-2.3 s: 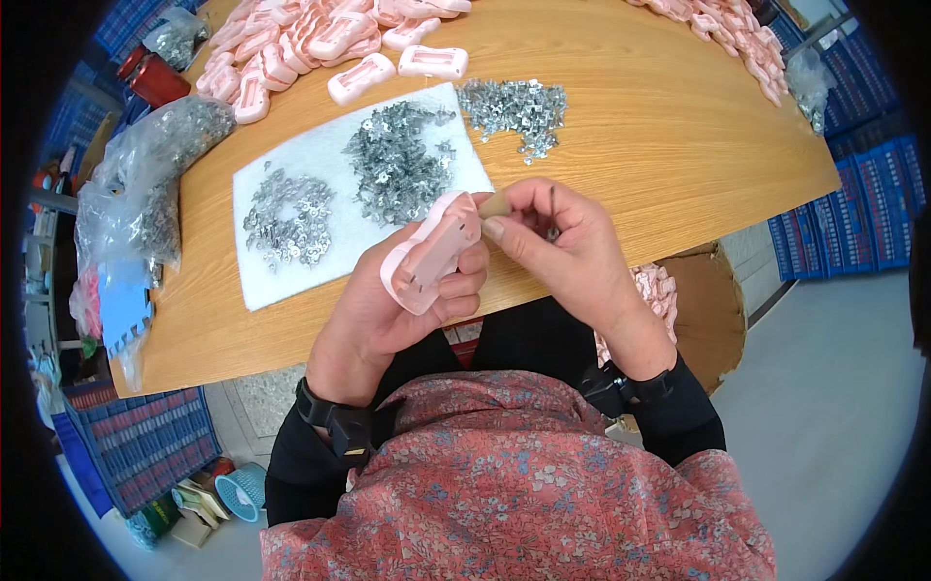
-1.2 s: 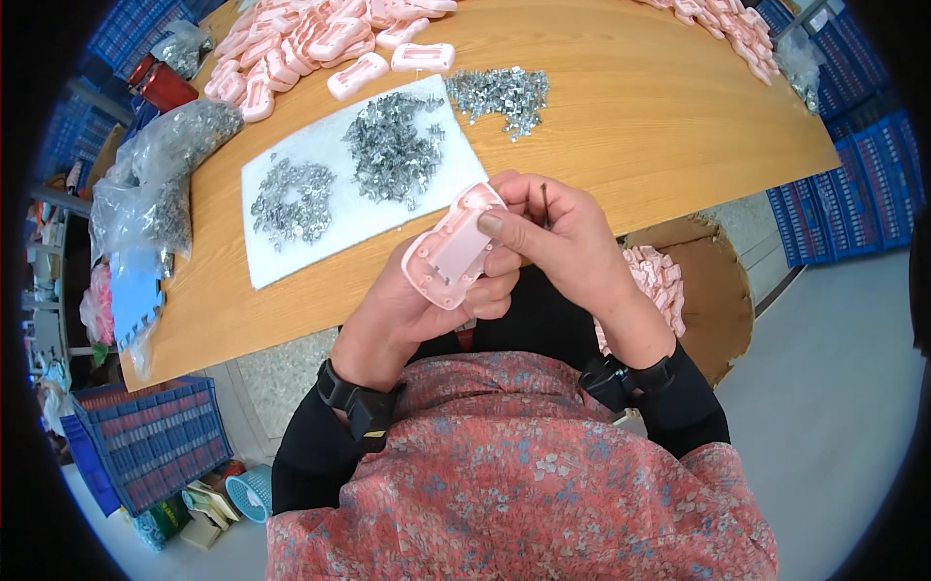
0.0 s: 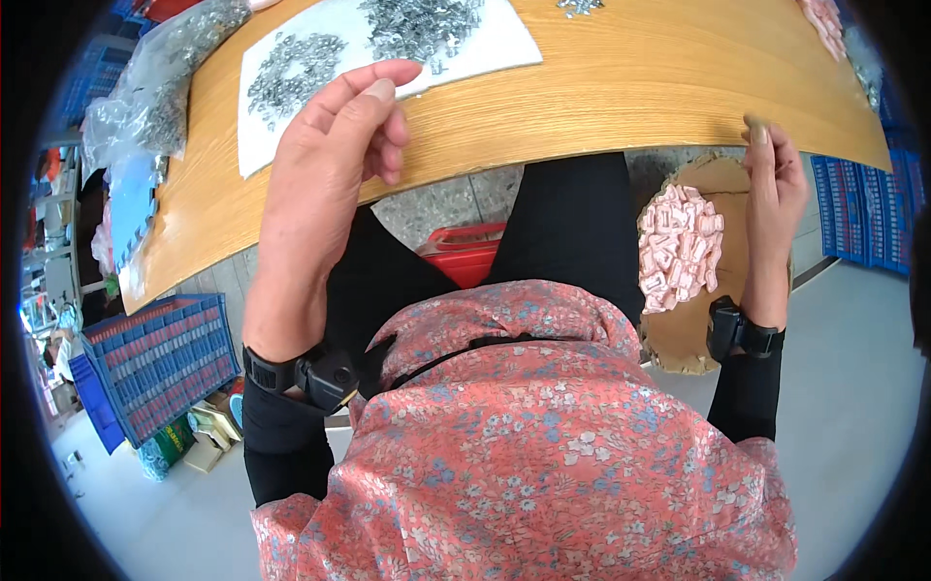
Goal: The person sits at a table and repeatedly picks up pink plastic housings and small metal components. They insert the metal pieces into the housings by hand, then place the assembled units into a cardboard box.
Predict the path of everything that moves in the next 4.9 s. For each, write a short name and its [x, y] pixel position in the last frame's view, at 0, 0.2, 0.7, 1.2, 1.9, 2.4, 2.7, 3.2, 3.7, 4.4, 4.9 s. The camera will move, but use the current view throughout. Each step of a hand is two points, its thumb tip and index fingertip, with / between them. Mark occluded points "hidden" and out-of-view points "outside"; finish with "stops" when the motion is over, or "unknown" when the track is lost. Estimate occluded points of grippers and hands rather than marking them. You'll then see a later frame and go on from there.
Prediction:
pink plastic housing: hidden hidden hidden hidden hidden outside outside outside [449, 20] [462, 142] [417, 117]
thin metal pick tool: hidden hidden hidden hidden hidden hidden hidden outside [582, 23] [578, 79] outside
left hand: [387, 83]/[415, 76] [376, 89]/[406, 78] [321, 106]/[347, 90] [248, 20]/[261, 8] outside outside outside [482, 59]/outside [406, 7]/outside [477, 135]/[510, 137] [410, 87]/[454, 67]
right hand: [757, 140]/[750, 131] [721, 61]/[712, 45] [649, 43]/[652, 38] [654, 62]/[660, 67] [655, 73]/[658, 71] [643, 75]/[650, 70] [639, 61]/[645, 53] outside [467, 37]/[465, 11] [519, 103]/[507, 70] [498, 3]/outside

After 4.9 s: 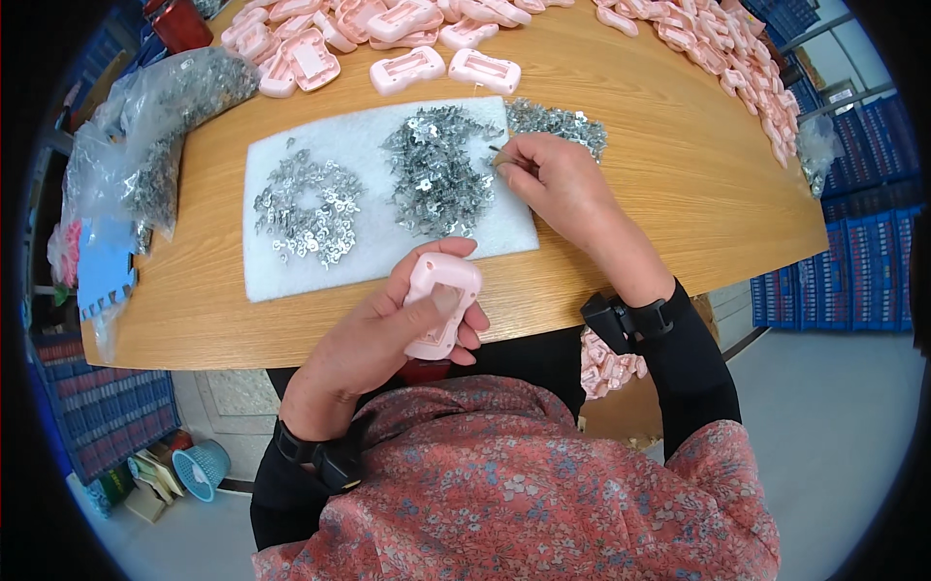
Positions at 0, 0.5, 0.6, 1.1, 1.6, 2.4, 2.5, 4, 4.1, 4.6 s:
pink plastic housing: [441, 305] [423, 286] [420, 287] [386, 261] [410, 295] [435, 295] [436, 295] [445, 306] [449, 310] [385, 300]
thin metal pick tool: [509, 157] [537, 222] [517, 235] [516, 236] [518, 280] [493, 253] [494, 252] [516, 235] stops
small metal contact: hidden [475, 254] [459, 262] [466, 286] [470, 328] [458, 272] [459, 272] [450, 282] hidden hidden
left hand: [443, 285]/[470, 251] [391, 233]/[453, 225] [392, 236]/[452, 228] [339, 221]/[399, 188] [363, 218]/[435, 208] [420, 267]/[459, 238] [422, 268]/[460, 239] [432, 288]/[453, 247] [438, 294]/[456, 256] [392, 267]/[436, 251]
right hand: [507, 170]/[516, 165] [489, 255]/[499, 250] [474, 265]/[486, 260] [469, 280]/[469, 277] [480, 323]/[471, 314] [477, 279]/[490, 271] [476, 278]/[490, 270] [463, 270]/[465, 261] [463, 275]/[465, 265] [455, 264]/[447, 230]

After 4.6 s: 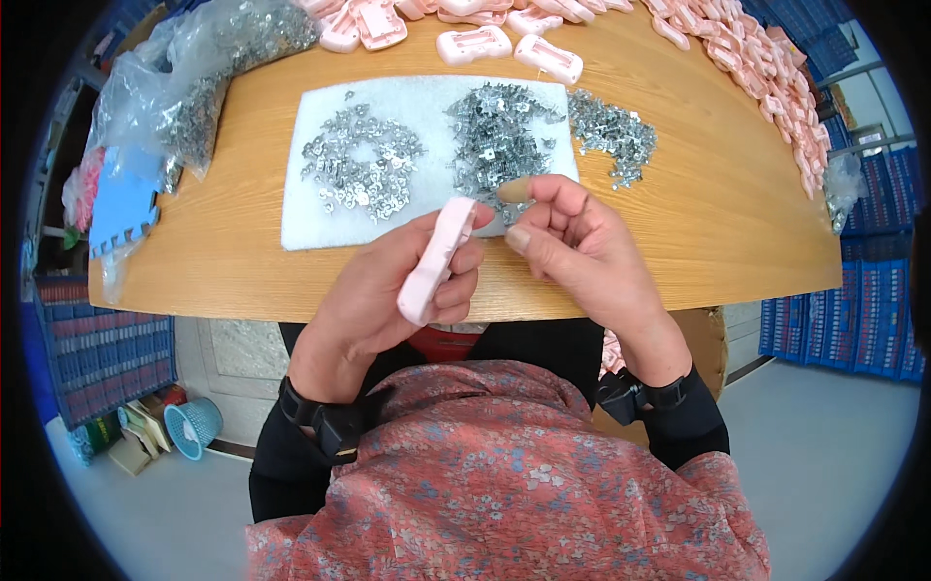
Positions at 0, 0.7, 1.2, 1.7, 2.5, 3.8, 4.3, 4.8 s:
pink plastic housing: [436, 260] [445, 306] [375, 309] [367, 266] [391, 250] [426, 263] [428, 265] [433, 267]
thin metal pick tool: [569, 214] [566, 212] [418, 166] [467, 144] [504, 190] [481, 241] [492, 202] [491, 209]
small metal contact: hidden hidden hidden [424, 169] [444, 228] [431, 231] hidden hidden
left hand: [450, 226]/[494, 217] [450, 257]/[487, 253] [356, 289]/[384, 237] [376, 252]/[396, 213] [388, 205]/[420, 192] [389, 198]/[448, 209] [390, 203]/[445, 203] [396, 205]/[445, 204]
right hand: [515, 231]/[507, 198] [499, 244]/[503, 226] [421, 168]/[420, 152] [432, 169]/[435, 153] [456, 230]/[454, 209] [449, 230]/[454, 216] [448, 219]/[444, 209] [451, 227]/[447, 214]

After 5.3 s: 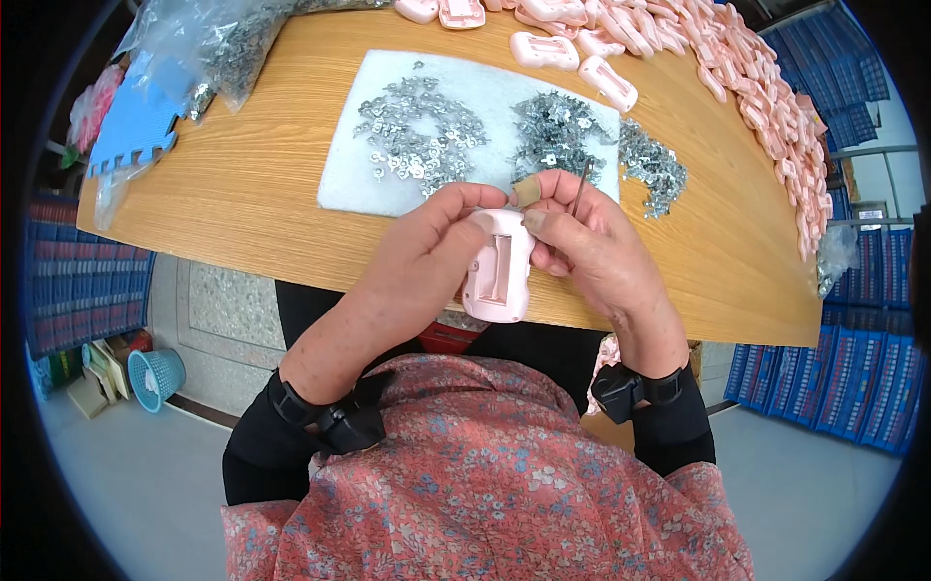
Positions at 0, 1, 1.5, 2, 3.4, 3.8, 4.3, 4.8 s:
pink plastic housing: [498, 264] [450, 258] [580, 209] [540, 272] [558, 234] [538, 230] [539, 260] [538, 265]
thin metal pick tool: [579, 192] [572, 213] [643, 266] [680, 225] [644, 277] [628, 255] [593, 243] [568, 264]
small metal contact: hidden hidden hidden [658, 205] [602, 258] [581, 243] [562, 231] [557, 238]
left hand: [483, 220]/[502, 207] [453, 209]/[510, 229] [538, 194]/[544, 163] [567, 224]/[571, 244] [601, 256]/[594, 202] [578, 250]/[572, 186] [525, 184]/[575, 230] [534, 194]/[579, 230]
right hand: [533, 212]/[521, 201] [517, 227]/[512, 208] [594, 250]/[613, 208] [662, 220]/[667, 209] [619, 267]/[630, 253] [595, 255]/[593, 253] [578, 243]/[577, 235] [574, 252]/[583, 242]

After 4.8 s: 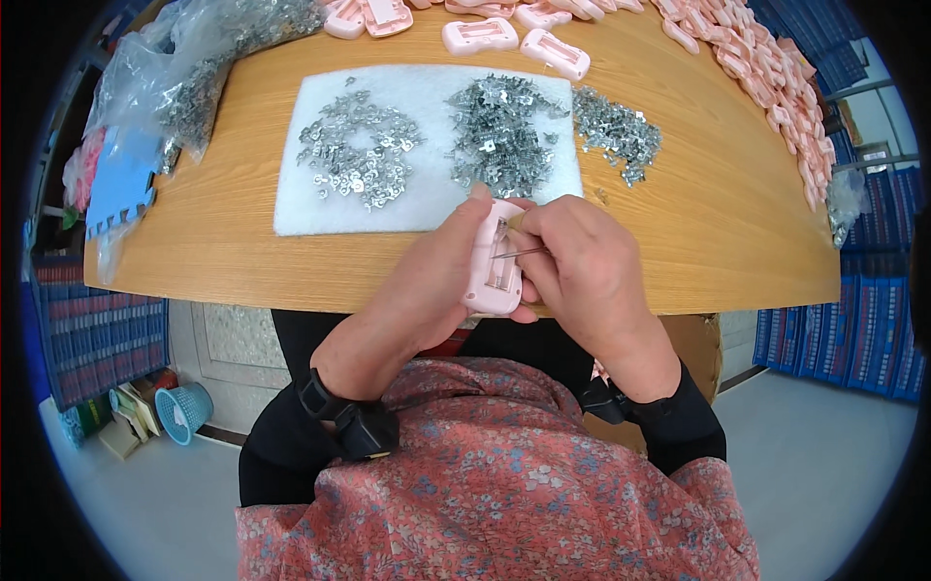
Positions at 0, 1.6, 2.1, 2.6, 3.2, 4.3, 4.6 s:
pink plastic housing: [495, 257] [461, 247] [457, 242] [457, 238] [632, 298] hidden hidden
pink plastic housing: [554, 52] [554, 52] [554, 52] [554, 52] [554, 52] [563, 23] [457, 12]
thin metal pick tool: [519, 253] [589, 215] [565, 269] hidden hidden hidden hidden
left hand: [475, 185]/[536, 214] [468, 201]/[522, 215] [459, 197]/[524, 202] [467, 193]/[530, 205] [603, 261]/[611, 279] [559, 39]/[561, 13] outside
right hand: [525, 239]/[532, 227] [529, 224]/[525, 207] [520, 258]/[516, 236] [526, 255]/[538, 228] [658, 286]/[660, 260] [716, 324]/[719, 317] [669, 248]/[678, 234]

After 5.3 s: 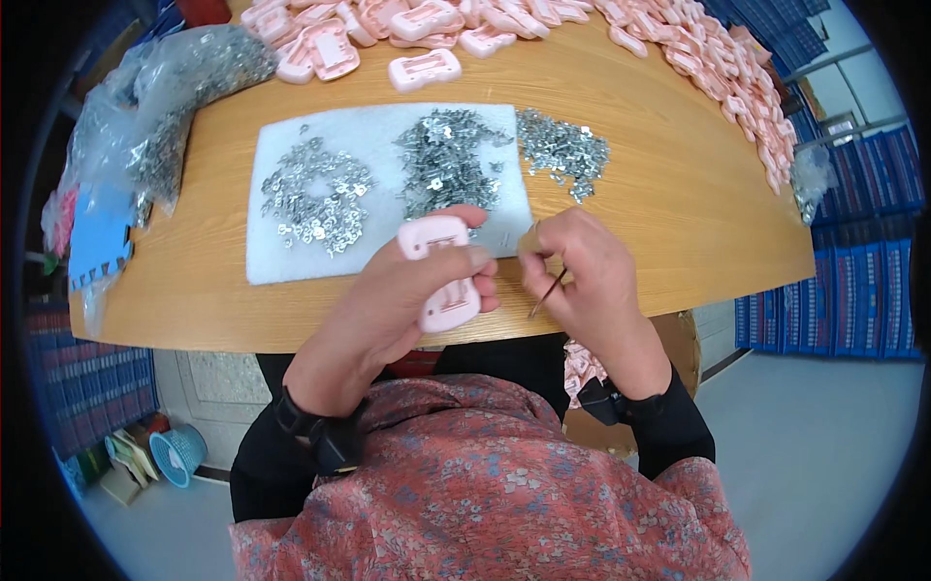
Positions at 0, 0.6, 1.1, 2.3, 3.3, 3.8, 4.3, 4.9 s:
pink plastic housing: [441, 273] [440, 255] [417, 230] [446, 246] [451, 268] [463, 274] [472, 293] [423, 263]
thin metal pick tool: [548, 292] [554, 251] [549, 250] [559, 244] [524, 252] [536, 259] [534, 248] [524, 279]
small metal contact: hidden [491, 263] [477, 286] [483, 255] [475, 241] hidden hidden hidden
left hand: [475, 254]/[479, 223] [483, 272]/[481, 221] [367, 163]/[443, 164] [426, 233]/[455, 199] [435, 227]/[466, 206] [448, 238]/[477, 213] [459, 268]/[478, 234] [431, 228]/[475, 227]
right hand: [530, 257]/[536, 244] [511, 261]/[513, 234] [495, 287]/[485, 261] [499, 257]/[490, 221] [483, 251]/[491, 227] [492, 252]/[498, 236] [489, 260]/[490, 249] [480, 269]/[480, 246]

